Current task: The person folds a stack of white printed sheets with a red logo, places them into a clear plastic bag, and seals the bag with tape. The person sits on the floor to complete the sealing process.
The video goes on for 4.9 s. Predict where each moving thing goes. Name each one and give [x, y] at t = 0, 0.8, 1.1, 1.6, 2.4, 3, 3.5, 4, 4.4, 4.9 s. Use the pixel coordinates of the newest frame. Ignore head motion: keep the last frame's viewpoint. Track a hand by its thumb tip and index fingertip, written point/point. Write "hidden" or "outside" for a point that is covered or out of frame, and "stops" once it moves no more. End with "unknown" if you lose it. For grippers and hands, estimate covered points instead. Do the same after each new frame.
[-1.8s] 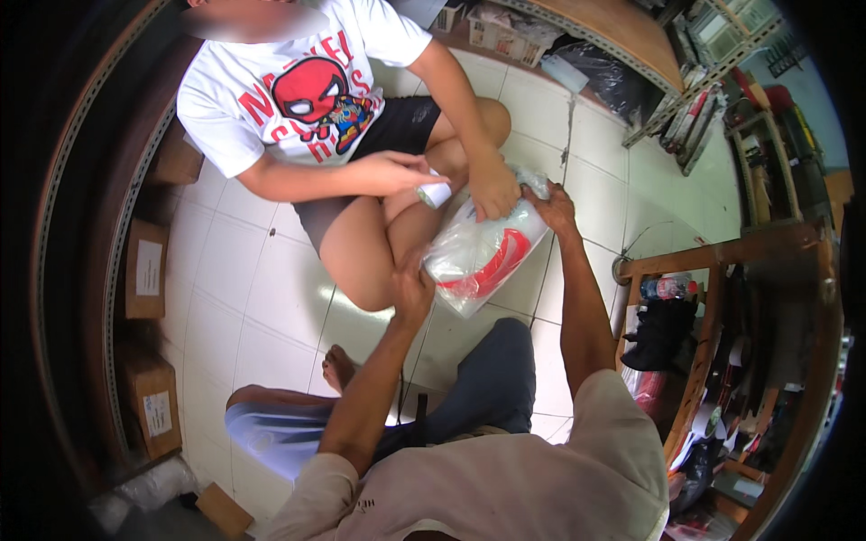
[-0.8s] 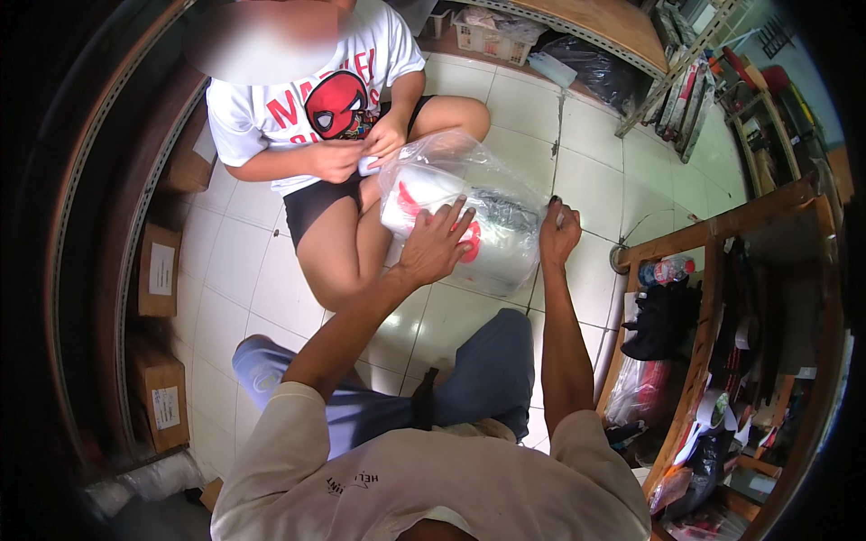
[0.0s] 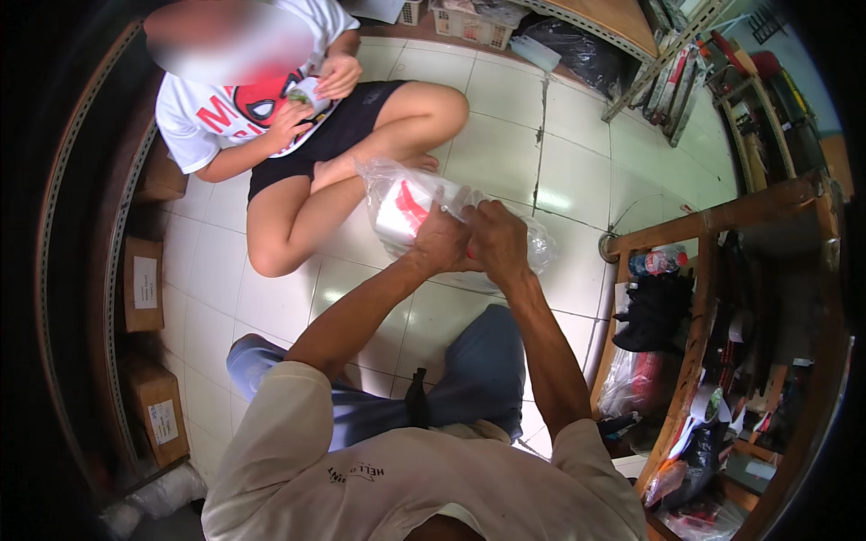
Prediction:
clear plastic bag of white sheets with red logo: [457, 230] [450, 233] [442, 231] [453, 231] [444, 230] [437, 232] [414, 272] [343, 292] stops
left hand: [486, 262]/[486, 209] [452, 248]/[455, 203] [421, 245]/[438, 201] [379, 180]/[379, 157] [358, 185]/[370, 176] [361, 195]/[355, 197] [338, 303]/[332, 314] [260, 274]/[264, 281] [276, 293]/[275, 283] [270, 290]/[277, 268]
right hand: [473, 236]/[468, 217] [453, 229]/[451, 213] [444, 236]/[441, 218] [457, 247]/[450, 228] [512, 245]/[521, 214] [517, 246]/[528, 219] [491, 225]/[492, 214] [428, 250]/[432, 240] [422, 249]/[425, 219] [423, 262]/[424, 259]

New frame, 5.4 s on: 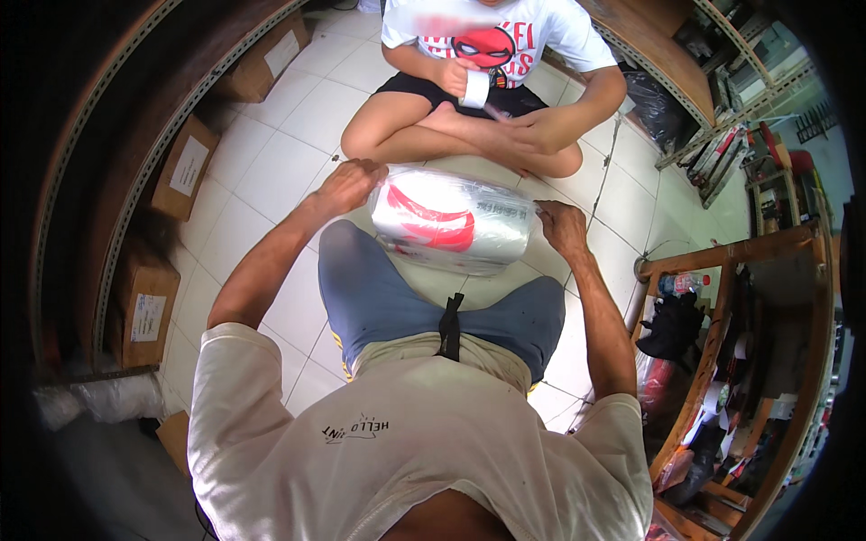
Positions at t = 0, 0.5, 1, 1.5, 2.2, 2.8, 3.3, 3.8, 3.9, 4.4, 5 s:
left hand: [368, 182]/[377, 177] [363, 204]/[378, 195] [364, 209]/[377, 203] [380, 195]/[376, 193] [373, 196]/[367, 199] [375, 199]/[367, 207] [373, 205]/[366, 213] [373, 204]/[370, 212] [372, 203]/[368, 212] [372, 202]/[366, 212] [440, 201]/[437, 174]
right hand: [540, 213]/[537, 200] [537, 223]/[534, 213] [527, 226]/[529, 219] [530, 222]/[529, 217] [525, 225]/[528, 229] [531, 230]/[532, 233] [529, 237]/[530, 238] [530, 240]/[529, 237] [531, 238]/[530, 234] [527, 243]/[526, 236] [521, 249]/[520, 244]

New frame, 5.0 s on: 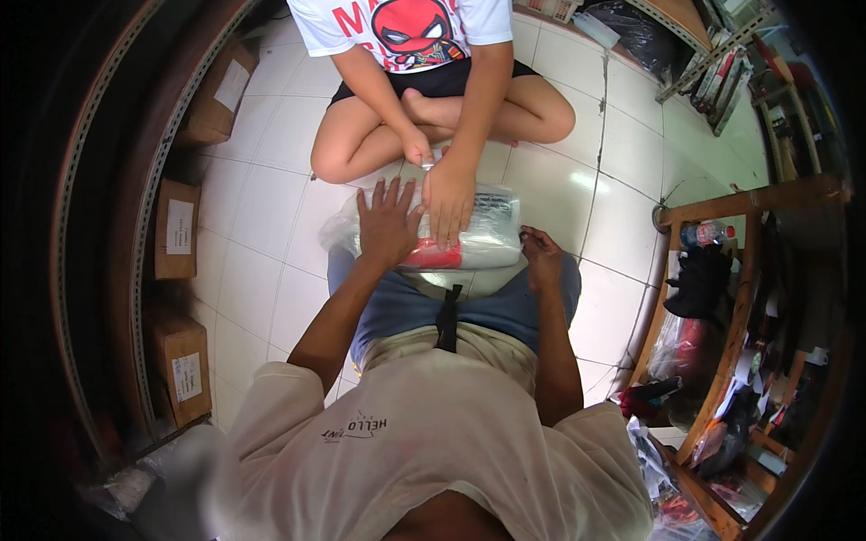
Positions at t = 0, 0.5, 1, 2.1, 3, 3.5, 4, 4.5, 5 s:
clear plastic bag of white sheets with red logo: [437, 229] [446, 234] [449, 237] [439, 232] [439, 231] [441, 246] [439, 237] [437, 233] [447, 230]
left hand: [421, 212]/[411, 182] [426, 246]/[436, 217] [439, 236]/[437, 195] [456, 233]/[441, 194] [458, 230]/[444, 194] [472, 242]/[448, 201] [439, 210]/[407, 166] [343, 234]/[337, 232] [364, 225]/[365, 225]
right hand: [523, 237]/[522, 230] [524, 237]/[526, 229] [511, 227]/[514, 221] [525, 230]/[527, 224] [524, 232]/[526, 226] [528, 249]/[529, 242] [523, 232]/[525, 226] [529, 219]/[533, 217] [550, 222]/[544, 208]

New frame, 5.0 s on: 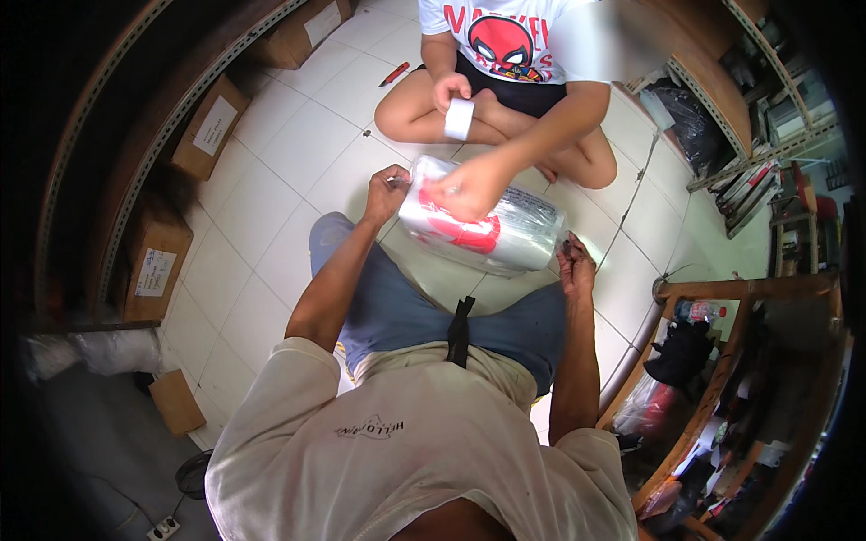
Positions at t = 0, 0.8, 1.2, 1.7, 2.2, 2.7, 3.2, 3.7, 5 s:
left hand: [407, 184]/[409, 184] [406, 193]/[408, 189] [408, 190]/[411, 186] [411, 188]/[414, 183] [408, 181]/[416, 175] [408, 181]/[414, 179] [405, 199]/[410, 196] [401, 211]/[408, 206] [423, 188]/[404, 214]

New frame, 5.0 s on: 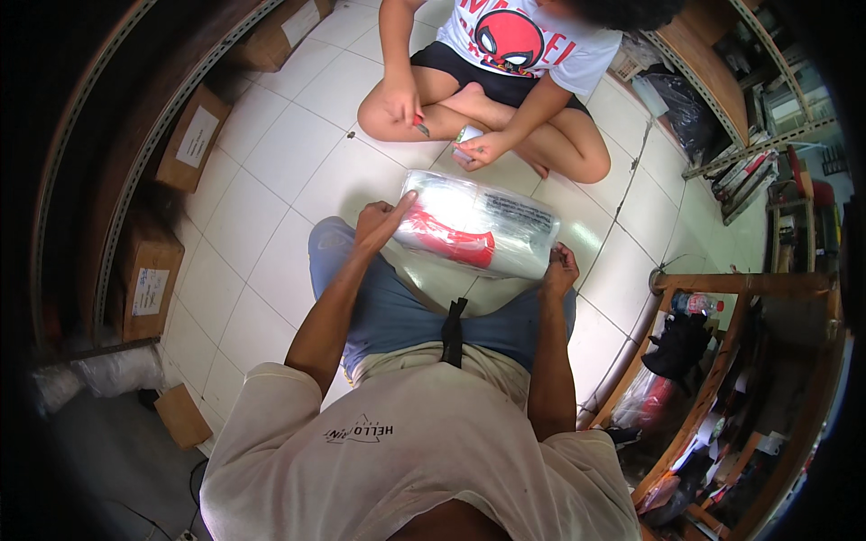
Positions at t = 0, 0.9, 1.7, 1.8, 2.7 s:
left hand: [412, 195]/[394, 220] [446, 209]/[458, 181] [456, 165]/[427, 138] [445, 163]/[411, 136] [427, 165]/[390, 158]

